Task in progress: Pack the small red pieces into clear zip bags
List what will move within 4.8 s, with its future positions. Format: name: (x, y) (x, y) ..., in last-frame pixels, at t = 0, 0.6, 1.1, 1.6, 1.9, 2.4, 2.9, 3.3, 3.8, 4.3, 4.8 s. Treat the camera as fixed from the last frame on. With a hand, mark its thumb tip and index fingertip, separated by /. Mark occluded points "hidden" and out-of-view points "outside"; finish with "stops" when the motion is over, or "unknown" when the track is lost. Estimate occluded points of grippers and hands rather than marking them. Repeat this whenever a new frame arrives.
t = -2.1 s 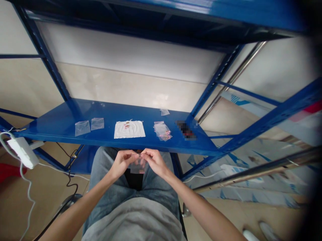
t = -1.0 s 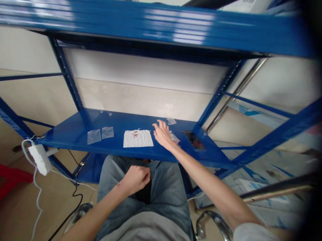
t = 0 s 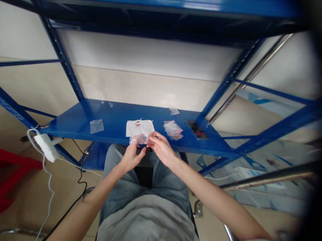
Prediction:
small clear zip bag: (139, 139) (146, 146) (144, 148) (142, 149) (141, 150) (131, 144) (131, 144) (132, 145) (132, 145) (131, 148) (135, 147)
left hand: (145, 149)/(145, 140) (144, 151)/(148, 141) (146, 160)/(151, 155) (148, 169)/(154, 167) (143, 153)/(144, 151) (140, 143)/(139, 143) (141, 142)/(139, 143) (141, 143)/(140, 144) (140, 140)/(140, 141) (140, 142)/(139, 144) (142, 143)/(143, 143)
right hand: (150, 136)/(150, 135) (154, 159)/(146, 149) (150, 163)/(142, 160) (147, 174)/(145, 173) (145, 154)/(139, 155) (138, 124)/(138, 125) (136, 124)/(136, 125) (135, 132)/(134, 132) (136, 127)/(136, 127) (133, 134)/(132, 134) (141, 123)/(139, 123)

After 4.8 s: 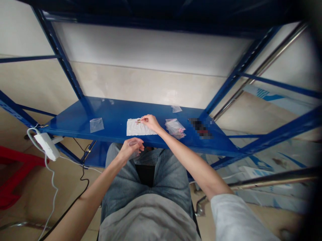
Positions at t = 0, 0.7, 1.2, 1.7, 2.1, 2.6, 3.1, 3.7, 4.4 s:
small clear zip bag: (135, 147) (134, 147) (141, 156) (149, 145) (150, 144) (150, 144) (153, 147) (154, 158) (157, 160)
small red piece: (138, 122) (135, 129) (144, 149) hidden hidden hidden hidden hidden hidden
left hand: (143, 143)/(143, 142) (142, 142)/(143, 142) (151, 152)/(151, 153) (153, 154)/(153, 152) (154, 154)/(154, 161) (155, 154)/(157, 163) (155, 155)/(155, 159) (150, 148)/(150, 152) (153, 151)/(152, 156)
right hand: (142, 121)/(140, 121) (136, 130)/(136, 129) (146, 149)/(145, 149) (159, 149)/(158, 145) (158, 151)/(157, 152) (157, 152)/(156, 147) (160, 149)/(158, 148) (158, 152)/(157, 155) (159, 150)/(159, 158)

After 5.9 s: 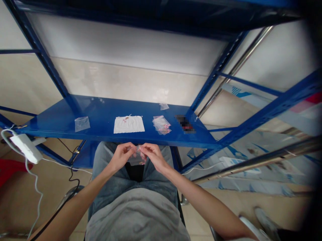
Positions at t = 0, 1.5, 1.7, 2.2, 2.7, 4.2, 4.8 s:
small clear zip bag: (137, 156) (161, 123) (161, 120) (160, 122) stops
small clear zip bag: (82, 124) (82, 124) (82, 124) (82, 124) (85, 133) hidden hidden
left hand: (137, 147)/(136, 152) (135, 145)/(137, 148) (137, 149)/(138, 152) (141, 167)/(142, 168) unknown
right hand: (141, 147)/(140, 152) (162, 116)/(162, 119) (162, 112)/(164, 114) (98, 127)/(95, 122) (89, 130)/(90, 133) (136, 161)/(128, 158) (136, 169)/(131, 168)

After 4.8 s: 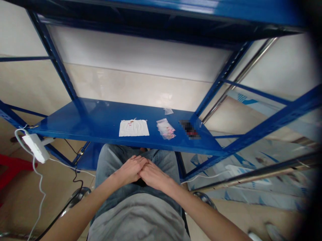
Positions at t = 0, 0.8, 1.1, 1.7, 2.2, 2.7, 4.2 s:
small red piece: hidden (132, 121) (131, 124) (124, 138) hidden hidden hidden
left hand: (141, 171)/(146, 168) (132, 140)/(132, 142) (132, 140)/(134, 140) (133, 142)/(133, 142) stops
right hand: (140, 174)/(135, 172) (131, 123)/(131, 123) (130, 124)/(130, 125) (125, 136)/(126, 138) (132, 121)/(131, 122) (128, 121)/(127, 122) (125, 134)/(124, 133)

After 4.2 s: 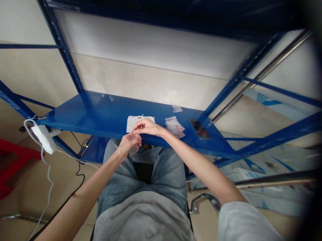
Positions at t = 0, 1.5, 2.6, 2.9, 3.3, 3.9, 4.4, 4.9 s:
small clear zip bag: (134, 146) (141, 157) (156, 151) (155, 146) (155, 147) (154, 150) (150, 153) (149, 156)
left hand: (142, 138)/(141, 139) (149, 153)/(149, 150) (158, 160)/(159, 160) (157, 156)/(157, 159) (157, 156)/(155, 162) (159, 159)/(158, 159) (149, 145)/(149, 151) (151, 147)/(151, 153)
right hand: (134, 131)/(133, 130) (156, 142)/(156, 141) (163, 142)/(161, 146) (162, 141)/(160, 142) (163, 141)/(160, 146) (162, 143)/(159, 144) (159, 146)/(158, 149) (156, 148)/(155, 153)

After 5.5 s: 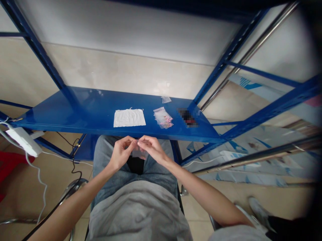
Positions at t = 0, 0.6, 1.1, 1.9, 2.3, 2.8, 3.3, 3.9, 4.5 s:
small clear zip bag: (139, 151) (136, 145) (140, 147) (163, 113) (163, 117) stops
left hand: (137, 141)/(138, 145) (132, 135)/(132, 140) (137, 140)/(136, 148) (139, 145)/(130, 151) (141, 147)/(128, 151) (144, 166)/(140, 171) (141, 164)/(139, 166) (136, 183)/(134, 185) (138, 186)/(135, 188)
right hand: (140, 141)/(141, 146) (142, 138)/(142, 143) (142, 140)/(143, 145) (168, 105)/(169, 106) (154, 137)/(163, 142) (134, 183)/(142, 185) (134, 179)/(135, 180) (138, 198)/(139, 199) (136, 205)/(138, 207)

